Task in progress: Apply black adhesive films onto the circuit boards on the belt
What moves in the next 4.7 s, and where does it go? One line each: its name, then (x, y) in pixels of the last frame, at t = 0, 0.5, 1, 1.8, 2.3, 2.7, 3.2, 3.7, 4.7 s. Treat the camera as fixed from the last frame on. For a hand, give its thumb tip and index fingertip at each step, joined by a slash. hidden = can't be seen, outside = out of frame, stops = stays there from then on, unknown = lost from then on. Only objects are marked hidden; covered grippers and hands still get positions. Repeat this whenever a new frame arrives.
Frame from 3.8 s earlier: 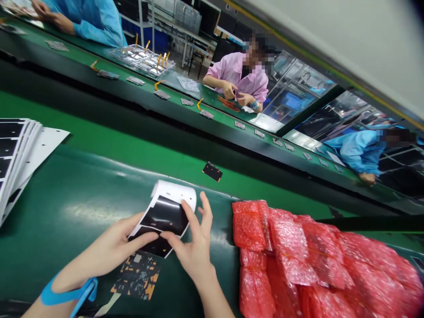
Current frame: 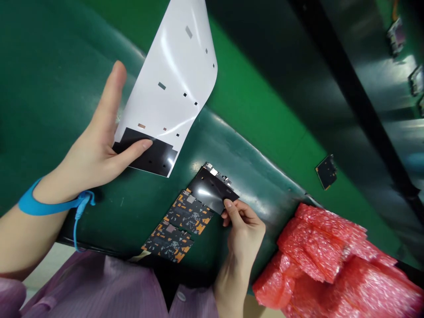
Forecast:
white backing sheet: (169, 93) (170, 95) (172, 96) (176, 97) (175, 91) (174, 92) (173, 93) (172, 94) (173, 105)
black adhesive film: (213, 190) (213, 191) (213, 191) (211, 189) (210, 186) (211, 184) (213, 189) (228, 175) (248, 158)
black adhesive film: (147, 153) (148, 153) (148, 152) (148, 153) (148, 154) (148, 153) (147, 152) (146, 150) (157, 158)
black circuit board: (215, 185) (215, 185) (215, 185) (215, 185) (215, 185) (215, 185) (215, 185) (229, 173) (247, 157)
right hand: (225, 200)/(226, 206) (225, 199)/(226, 206) (225, 199)/(226, 206) (225, 198)/(227, 205) (220, 193)/(226, 204) (214, 189)/(227, 201) (213, 212)/(226, 186) (208, 203)/(224, 174) (254, 163)/(264, 145)

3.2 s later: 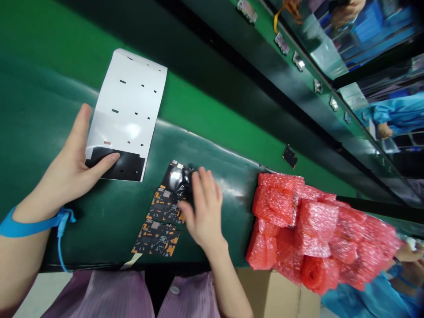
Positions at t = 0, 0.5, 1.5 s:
black adhesive film: (180, 180) (195, 169) (205, 150)
black circuit board: (181, 178) (196, 167) (205, 150)
left hand: (121, 165)/(83, 107) (123, 161)/(84, 110) (122, 156)/(119, 154)
right hand: (183, 197)/(191, 176) (184, 197)/(192, 169) (209, 153)/(213, 137)

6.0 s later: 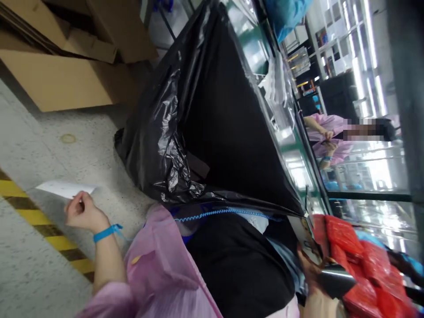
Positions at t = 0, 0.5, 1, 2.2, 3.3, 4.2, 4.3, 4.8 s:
black adhesive film: hidden (299, 269) (303, 213) hidden (295, 203) (278, 205) stops

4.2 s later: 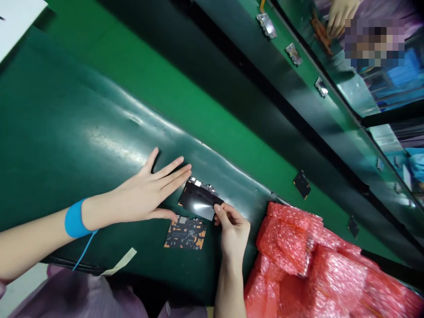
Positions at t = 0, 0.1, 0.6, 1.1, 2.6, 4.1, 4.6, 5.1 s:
black adhesive film: (201, 201) (200, 200) (201, 201) (201, 201) (203, 199) (294, 174) stops
black circuit board: (185, 233) (185, 233) (185, 233) (185, 233) (185, 233) (176, 237) (193, 220) hidden
left hand: (179, 220)/(194, 172) (179, 220)/(194, 173) (178, 220)/(194, 174) (178, 219)/(192, 174) (183, 229)/(191, 197) unknown
right hand: (215, 205)/(214, 208) (215, 205)/(214, 207) (214, 204)/(215, 206) (214, 205)/(215, 207) (215, 202)/(214, 203) (177, 238)/(175, 212) (187, 245)/(194, 222) (242, 254)/(221, 215)

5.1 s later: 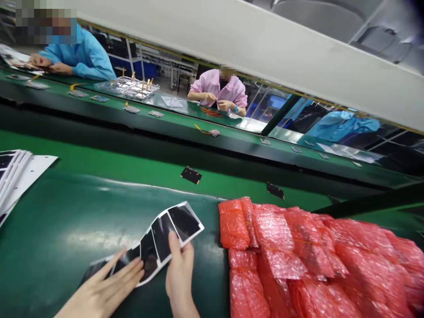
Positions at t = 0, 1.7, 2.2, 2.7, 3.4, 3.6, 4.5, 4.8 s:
white sheet of black films: (151, 247) (100, 301) (105, 281) (100, 296) (88, 229) (87, 232) (88, 232) (103, 214)
black adhesive film: (184, 221) (139, 272) (188, 217) (155, 229) (171, 240) (164, 251) stops
left hand: (126, 294)/(146, 277) (141, 259)/(135, 273) (125, 245)/(150, 214) (124, 266)/(156, 232) (107, 205)/(107, 187) (105, 198)/(102, 186) (106, 199)/(104, 187) (104, 199)/(86, 180)
right hand: (173, 235)/(168, 225) (146, 251)/(134, 250) (190, 218)/(183, 217) (171, 225)/(175, 208) (185, 234)/(191, 246) (171, 243)/(178, 259) (172, 245)/(179, 253) (173, 245)/(178, 254)

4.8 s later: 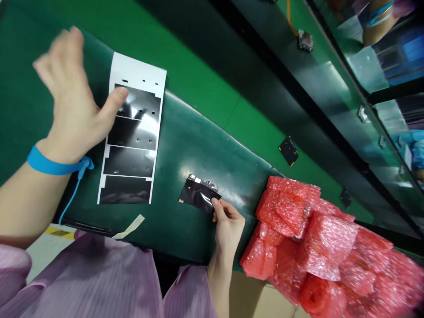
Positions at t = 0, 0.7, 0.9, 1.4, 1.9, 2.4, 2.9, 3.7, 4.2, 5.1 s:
black adhesive film: (200, 195) (215, 202) (233, 224) (207, 196) (202, 197) (202, 197) (201, 198) (200, 197) (199, 193) (200, 194)
left hand: (135, 103)/(96, 42) (181, 200)/(198, 179) (182, 201)/(199, 178) (179, 203)/(199, 177) (179, 204)/(197, 179) (179, 203)/(197, 180) (179, 202)/(198, 178) (181, 216)/(198, 188) (182, 220)/(191, 196) (181, 215)/(194, 195)
right hand: (213, 198)/(212, 204) (231, 222)/(228, 218) (259, 246)/(258, 248) (218, 203)/(218, 207) (213, 202)/(214, 206) (213, 202)/(213, 205) (213, 201)/(213, 204) (211, 200)/(211, 203) (220, 196)/(211, 205) (180, 216)/(200, 190)

